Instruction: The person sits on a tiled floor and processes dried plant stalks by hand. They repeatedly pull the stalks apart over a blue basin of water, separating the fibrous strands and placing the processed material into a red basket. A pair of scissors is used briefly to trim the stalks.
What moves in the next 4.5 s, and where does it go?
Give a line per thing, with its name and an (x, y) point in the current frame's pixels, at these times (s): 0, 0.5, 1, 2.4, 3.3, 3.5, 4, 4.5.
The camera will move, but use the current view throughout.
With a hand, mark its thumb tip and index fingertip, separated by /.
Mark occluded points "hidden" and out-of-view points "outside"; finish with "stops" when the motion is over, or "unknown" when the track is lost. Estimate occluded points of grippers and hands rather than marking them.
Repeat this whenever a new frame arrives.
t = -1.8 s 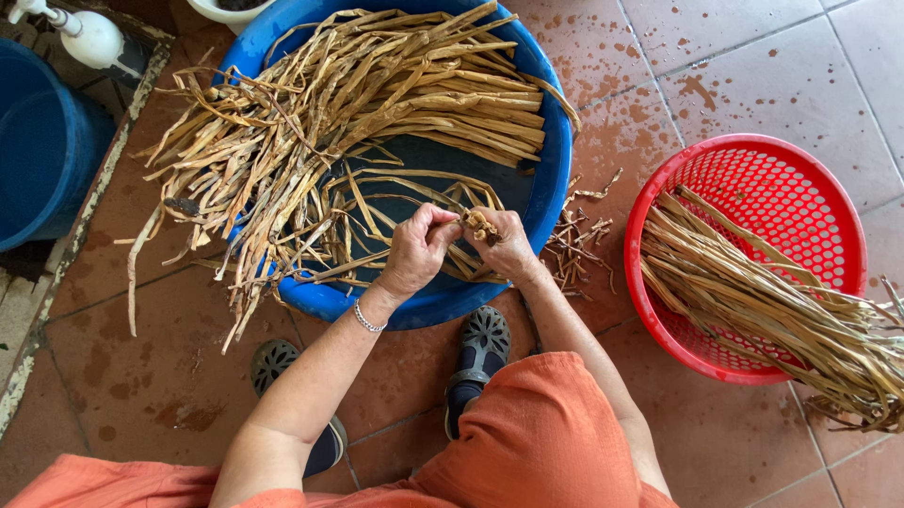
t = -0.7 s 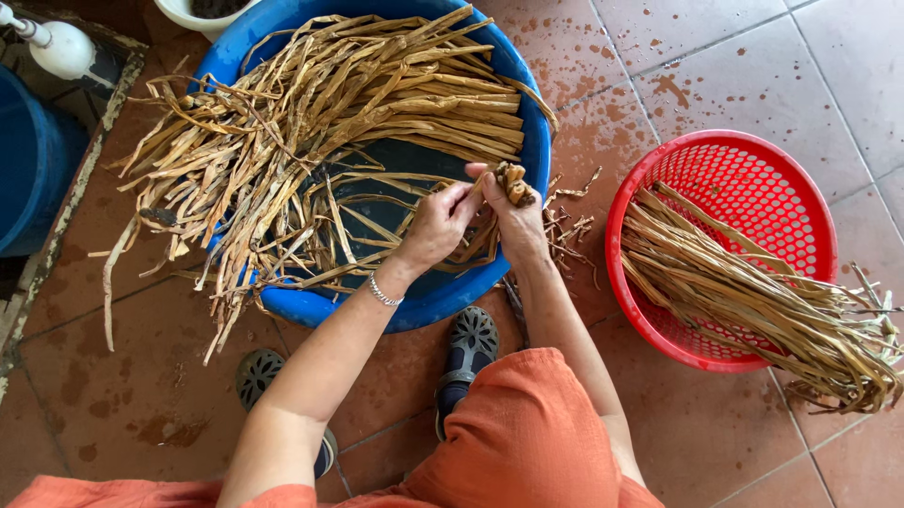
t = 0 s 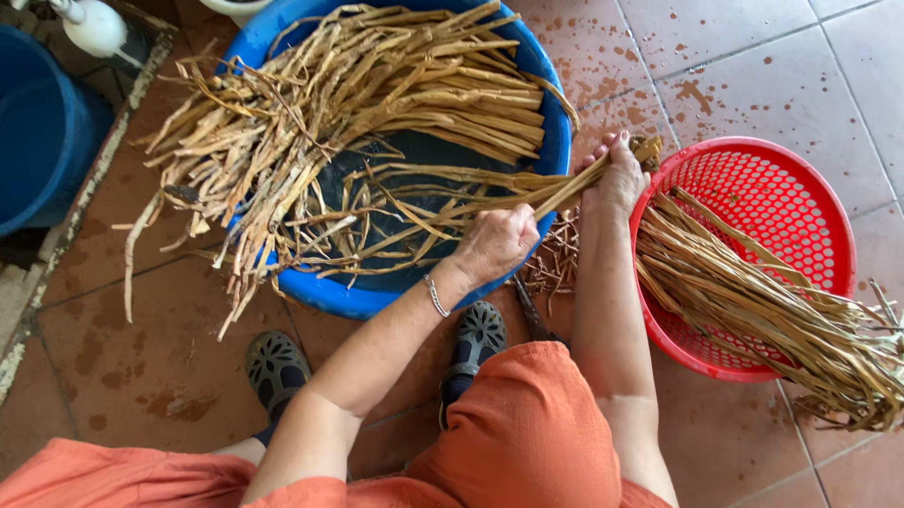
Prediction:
bundle of dried stalks: (508, 195) (522, 188) (541, 186) (483, 238) (494, 219) (514, 209) (530, 206) (516, 225)
left hand: (534, 218)/(527, 224) (497, 249)/(488, 253) (396, 277)/(390, 280) (492, 184)/(487, 177) (544, 228)/(533, 230) (524, 236)/(516, 237) (473, 287)/(465, 288) (349, 259)/(348, 258)
right hand: (631, 133)/(613, 141) (653, 121)/(636, 128) (679, 132)/(665, 134) (517, 175)/(516, 174) (626, 158)/(613, 168) (631, 148)/(618, 160) (663, 150)/(650, 156) (615, 162)/(602, 177)

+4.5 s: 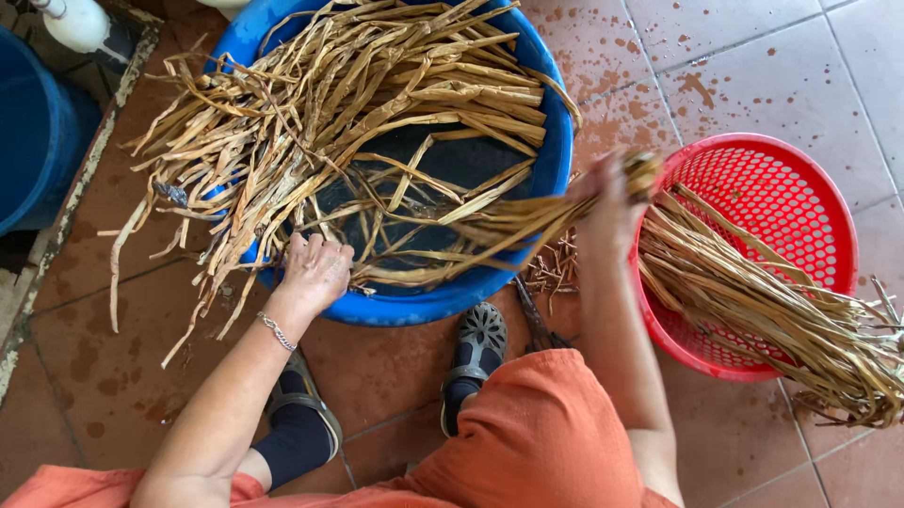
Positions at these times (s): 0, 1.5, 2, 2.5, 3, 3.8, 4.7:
bundle of dried stalks: (516, 222) (506, 213) (517, 203) (525, 198) (580, 174) (494, 241) (494, 219)
left hand: (346, 256)/(345, 256) (561, 210)/(552, 205) (534, 230)/(525, 230) (489, 264)/(482, 269) (429, 286)/(423, 289) (474, 156)/(481, 137) (526, 188)/(520, 197)
right hand: (616, 157)/(604, 172) (621, 154)/(606, 161) (629, 139)/(615, 144) (644, 134)/(629, 138) (732, 120)/(722, 120) (544, 191)/(534, 196) (544, 170)/(527, 170)

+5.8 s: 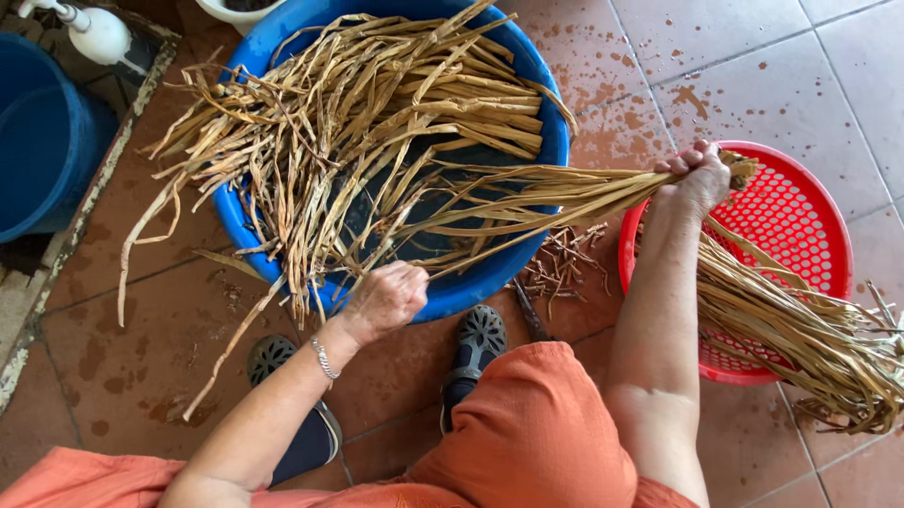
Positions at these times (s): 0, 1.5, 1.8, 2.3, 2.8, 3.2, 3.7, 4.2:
bundle of dried stalks: (565, 193) (480, 235) (486, 233) (509, 214) (552, 191) (588, 177) (561, 164) (430, 218)
left hand: (421, 286)/(409, 292) (450, 233)/(451, 214) (494, 187)/(497, 190) (552, 214)/(539, 214) (502, 258)/(493, 259) (412, 285)/(405, 290) (444, 273)/(442, 190) (358, 253)/(349, 232)
right hand: (719, 143)/(710, 145) (514, 183)/(516, 178) (510, 179)/(498, 169) (612, 154)/(601, 156) (683, 132)/(669, 134) (743, 124)/(730, 125) (621, 95)/(645, 87) (441, 229)/(431, 210)

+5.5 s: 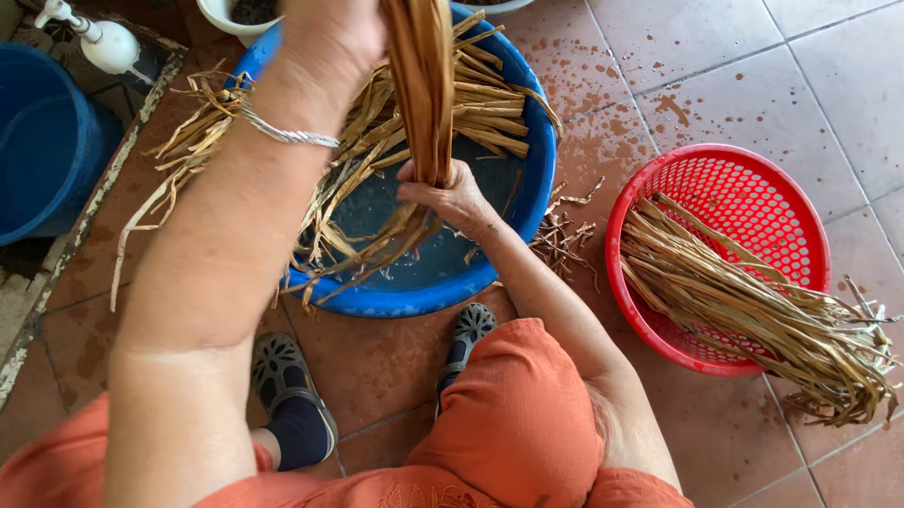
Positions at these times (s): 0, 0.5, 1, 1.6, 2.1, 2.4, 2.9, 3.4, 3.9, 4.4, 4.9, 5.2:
bundle of dried stalks: (427, 113) (394, 42) (539, 135) (759, 300) (792, 311) (746, 235) stops
red plastic basket: (718, 258) (718, 258) (718, 258) (718, 258) (718, 258) (718, 258) (686, 221) (701, 196) stops
long dried stalk: hidden hidden hidden hidden hidden hidden hidden (403, 153) (403, 153) (398, 156) (403, 230) (401, 228)
right hand: (403, 192)/(406, 177) (468, 128)/(485, 114) (692, 224)/(694, 203) outside/(901, 393) (885, 391)/outside (722, 337)/(741, 320) (600, 303)/(595, 280) (536, 335)/(545, 333) (559, 357)/(570, 349) (666, 327)/(681, 319) (475, 216)/(468, 226) (508, 194)/(504, 189)

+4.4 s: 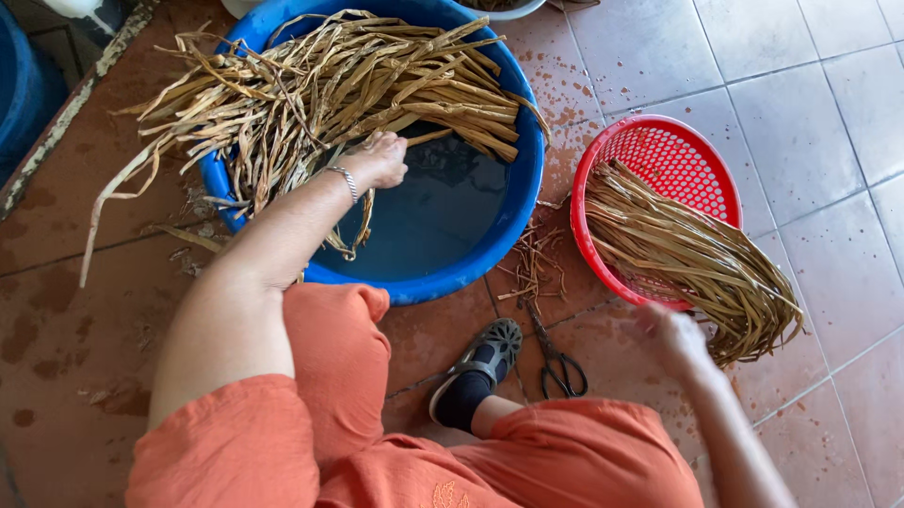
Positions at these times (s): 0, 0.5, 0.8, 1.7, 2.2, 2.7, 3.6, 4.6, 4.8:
long dried stalk: (388, 147) (390, 220) (390, 217) (376, 217) (376, 192) (380, 214) (388, 210) (460, 214) (472, 217)
left hand: (399, 167)/(398, 148) (430, 218)/(431, 223) (426, 215)/(425, 228) (395, 222)/(387, 232) (397, 205)/(393, 202) (418, 231)/(420, 225) (423, 222)/(423, 225) (463, 225)/(456, 237) (464, 228)/(459, 240)
right hand: (616, 326)/(627, 319) (452, 213)/(443, 222) (486, 194)/(481, 189) (444, 223)/(443, 219) (432, 229)/(429, 229) (434, 225)/(434, 225) (430, 229)/(429, 230) (581, 158)/(571, 172) (624, 168)/(608, 176)

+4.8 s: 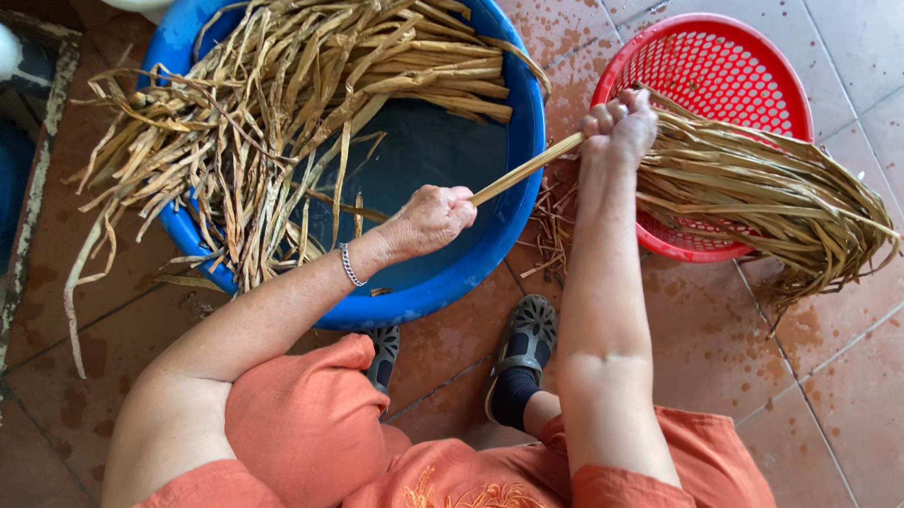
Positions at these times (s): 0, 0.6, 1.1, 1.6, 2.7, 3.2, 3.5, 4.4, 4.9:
long dried stalk: (473, 199) (535, 222) (415, 220) (417, 242) (416, 263) stops
thick dried stalk: hidden hidden hidden (420, 150) (366, 200) (364, 193) (371, 217) (367, 178) (371, 187)
left hand: (469, 207)/(467, 219) (445, 259)/(430, 261) (356, 169)/(360, 171) (397, 168)/(405, 162) (393, 195)/(396, 209) (380, 195)/(386, 194) (384, 212)/(389, 212) (396, 179)/(390, 170) (405, 183)/(397, 188)
right hand: (652, 85)/(632, 101) (781, 148)/(771, 147) (524, 137)/(525, 127) (488, 139)/(486, 137) (432, 188)/(417, 165) (429, 213)/(430, 213) (430, 200)/(428, 199) (428, 188)/(425, 177) (429, 187)/(430, 181)

